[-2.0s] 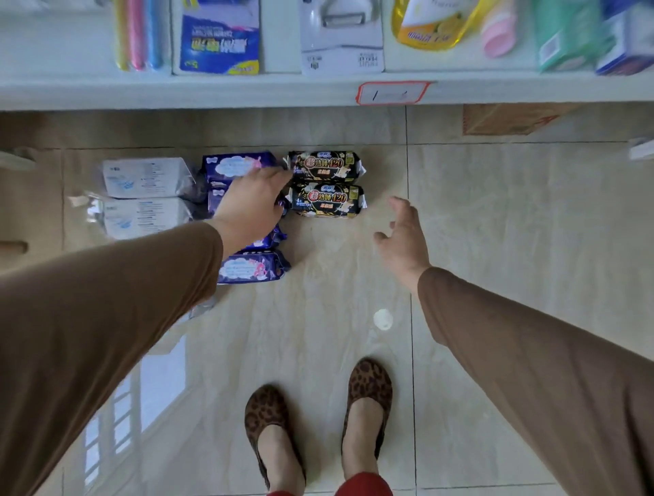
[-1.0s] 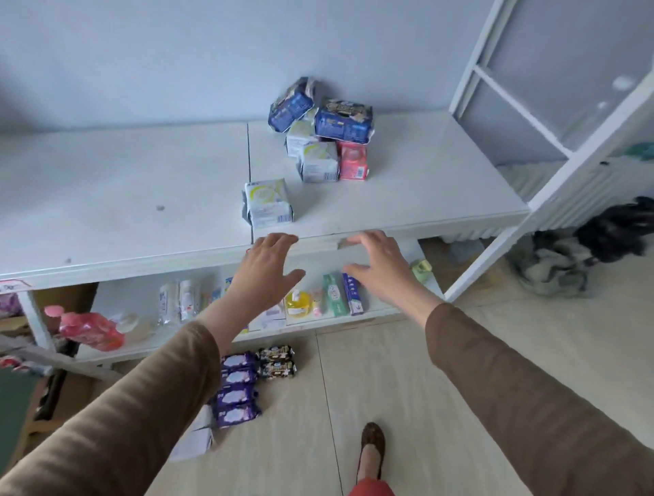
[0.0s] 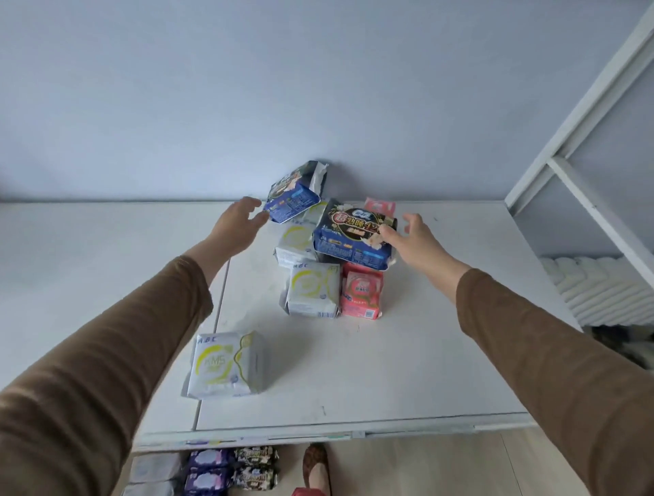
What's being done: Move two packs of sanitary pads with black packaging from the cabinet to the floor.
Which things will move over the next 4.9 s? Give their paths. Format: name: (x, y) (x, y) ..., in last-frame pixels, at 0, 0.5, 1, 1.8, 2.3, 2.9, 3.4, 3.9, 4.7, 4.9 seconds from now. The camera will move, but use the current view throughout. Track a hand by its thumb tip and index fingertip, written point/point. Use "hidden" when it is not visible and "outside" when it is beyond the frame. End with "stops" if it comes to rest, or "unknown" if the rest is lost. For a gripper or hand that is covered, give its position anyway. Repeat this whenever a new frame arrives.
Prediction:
black sanitary pad pack: (296, 192) (299, 190) (296, 188) (283, 488) outside outside outside outside stops
black sanitary pad pack: (354, 234) (356, 234) (356, 237) (398, 482) outside outside outside outside outside outside
left hand: (266, 213)/(259, 207) (290, 197)/(275, 190) (285, 208)/(280, 194) (249, 473)/(242, 416) outside outside outside outside/(231, 491) outside outside
right hand: (380, 224)/(399, 218) (366, 232)/(380, 216) (369, 250)/(376, 229) outside/(413, 431) outside outside outside outside outside outside

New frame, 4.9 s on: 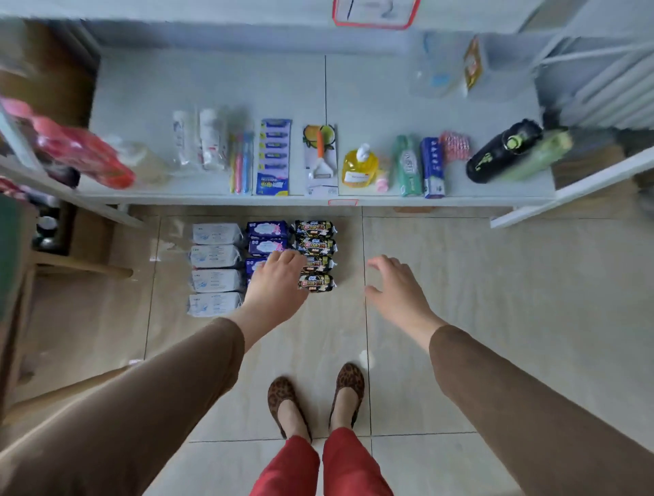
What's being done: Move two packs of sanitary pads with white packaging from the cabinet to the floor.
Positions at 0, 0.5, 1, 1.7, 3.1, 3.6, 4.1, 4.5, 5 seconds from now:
white ABC sanitary pad pack: outside outside outside outside outside (611, 111) (485, 268) (397, 310) (369, 283)
white ABC sanitary pad pack: outside outside outside outside outside outside (374, 235) (349, 275) (363, 240)
left hand: (306, 287)/(303, 257) (442, 118)/(430, 24) outside outside outside outside (369, 246)/(339, 221) (346, 286)/(334, 269) (352, 248)/(351, 231)
right hand: (368, 284)/(369, 263) (557, 125)/(565, 71) outside outside outside outside/(627, 72) (489, 286)/(503, 249) (401, 324)/(411, 299) (372, 296)/(380, 279)

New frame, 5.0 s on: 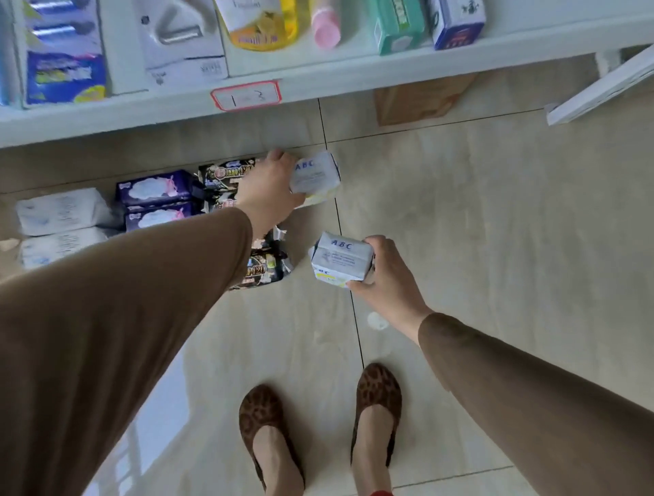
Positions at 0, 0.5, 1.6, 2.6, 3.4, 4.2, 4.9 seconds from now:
white ABC sanitary pad pack: (342, 260) (334, 229) (313, 187) stops
white ABC sanitary pad pack: (314, 176) (310, 159) (307, 152) stops
left hand: (301, 197)/(294, 163) (300, 176)/(294, 142) (264, 241)/(264, 205) unknown
right hand: (351, 283)/(363, 249) (347, 247)/(348, 215) (362, 235)/(359, 190) unknown

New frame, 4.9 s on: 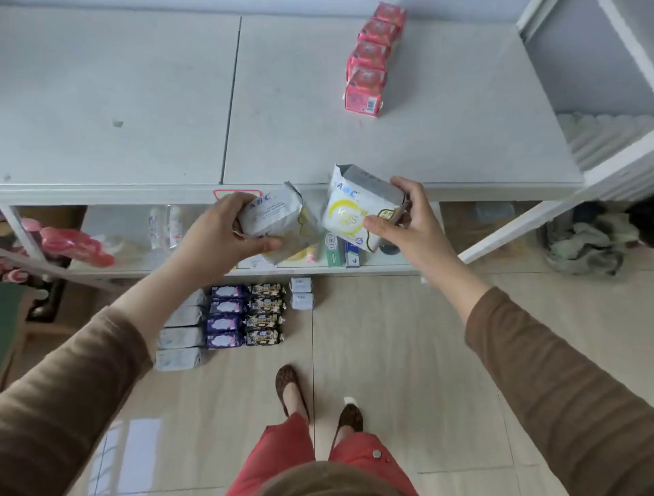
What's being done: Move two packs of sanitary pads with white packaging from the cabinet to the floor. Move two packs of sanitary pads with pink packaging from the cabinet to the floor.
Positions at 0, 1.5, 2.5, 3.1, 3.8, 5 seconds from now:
white ABC sanitary pad pack: (278, 221) (303, 317) stops
white ABC sanitary pad pack: (363, 208) (309, 344) (303, 334) stops
pink sanitary pad pack: (365, 91) (365, 91) (365, 91) (365, 91) (365, 91) (376, 125)
pink sanitary pad pack: (369, 58) (369, 58) (369, 58) (369, 58) (369, 58) (365, 73)
left hand: (281, 244)/(261, 207) (296, 326)/(294, 311) (286, 355)/(285, 340) (329, 318)/(323, 292) (358, 119)/(352, 96) (366, 92)/(357, 68)
right hand: (364, 222)/(388, 185) (313, 355)/(318, 340) (322, 355)/(326, 338) (365, 313)/(370, 286) (394, 108)/(406, 96) (373, 135)/(385, 107)

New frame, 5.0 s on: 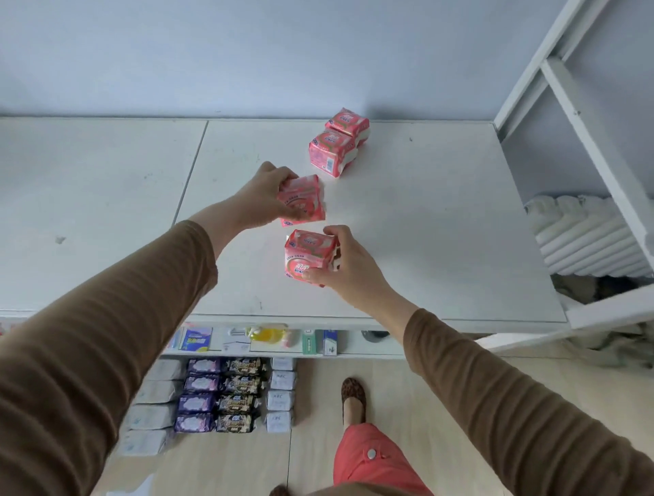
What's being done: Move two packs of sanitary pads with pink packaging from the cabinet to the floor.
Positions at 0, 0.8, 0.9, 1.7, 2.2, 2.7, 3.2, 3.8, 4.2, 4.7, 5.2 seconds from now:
pink sanitary pad pack: (311, 256) (330, 465) (330, 463) (314, 410) (315, 386) (310, 380) stops
pink sanitary pad pack: (302, 199) (241, 444) (252, 447) (302, 382) (312, 362) stops
left hand: (304, 217)/(298, 190) (243, 457)/(241, 425) (253, 458)/(252, 430) (300, 391)/(296, 375) (310, 367)/(307, 353) (293, 372)/(296, 360) (281, 400)/(283, 384) (300, 451)/(299, 424) (290, 373)/(285, 342) (304, 208)/(299, 185) (329, 104)/(321, 94)
right hand: (302, 272)/(322, 235) (317, 487)/(337, 451) (320, 486)/(338, 451) (313, 420)/(320, 406) (317, 395)/(320, 381) (316, 389)/(316, 371) (319, 406)/(321, 390) (342, 448)/(347, 421) (354, 367)/(358, 337) (351, 184)/(362, 171) (331, 140)/(345, 123)

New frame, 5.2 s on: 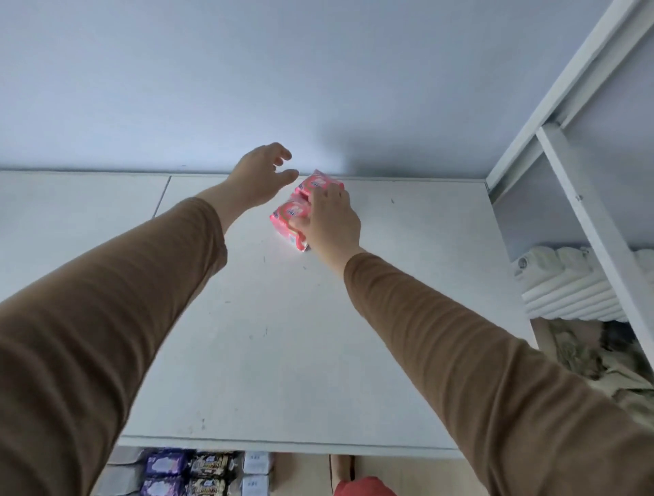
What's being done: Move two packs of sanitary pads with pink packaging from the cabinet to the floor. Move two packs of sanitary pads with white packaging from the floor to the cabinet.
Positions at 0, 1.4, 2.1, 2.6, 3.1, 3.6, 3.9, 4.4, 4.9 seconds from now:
pink sanitary pad pack: (291, 221) outside outside outside (292, 493) (291, 476) stops
pink sanitary pad pack: (318, 185) outside outside (291, 459) stops
left hand: (295, 173)/(288, 159) outside outside (284, 471)/(282, 452) (279, 465)/(281, 447) outside/(256, 483) outside outside outside
right hand: (297, 214)/(315, 191) outside outside outside outside/(301, 492) (295, 491)/(299, 466) outside/(298, 488) outside outside

